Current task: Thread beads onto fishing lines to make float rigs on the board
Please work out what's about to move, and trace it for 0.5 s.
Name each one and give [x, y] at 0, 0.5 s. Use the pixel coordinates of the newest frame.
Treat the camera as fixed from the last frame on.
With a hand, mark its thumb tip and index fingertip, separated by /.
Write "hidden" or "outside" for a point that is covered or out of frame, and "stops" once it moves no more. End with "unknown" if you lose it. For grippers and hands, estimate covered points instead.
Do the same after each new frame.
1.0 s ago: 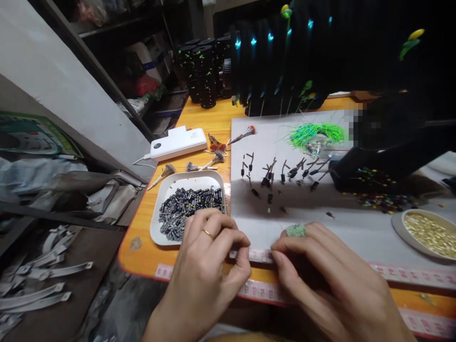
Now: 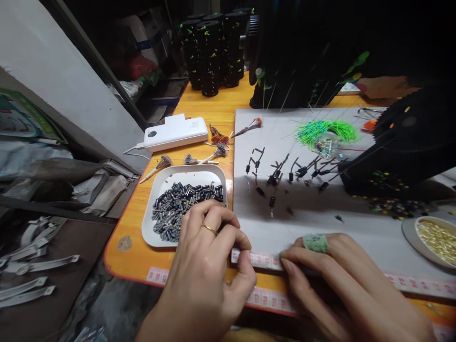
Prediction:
right hand: [293, 265]/[284, 262] [302, 267]/[291, 259]

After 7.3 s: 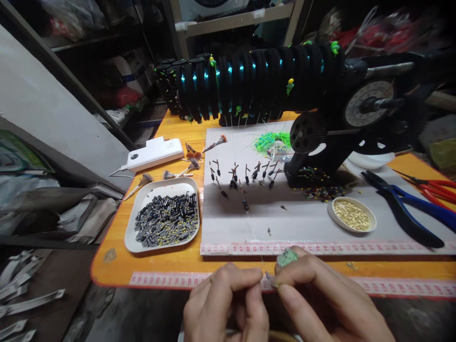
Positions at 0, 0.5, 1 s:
fishing line rig with small beads: [265, 265] [260, 260] [238, 243]

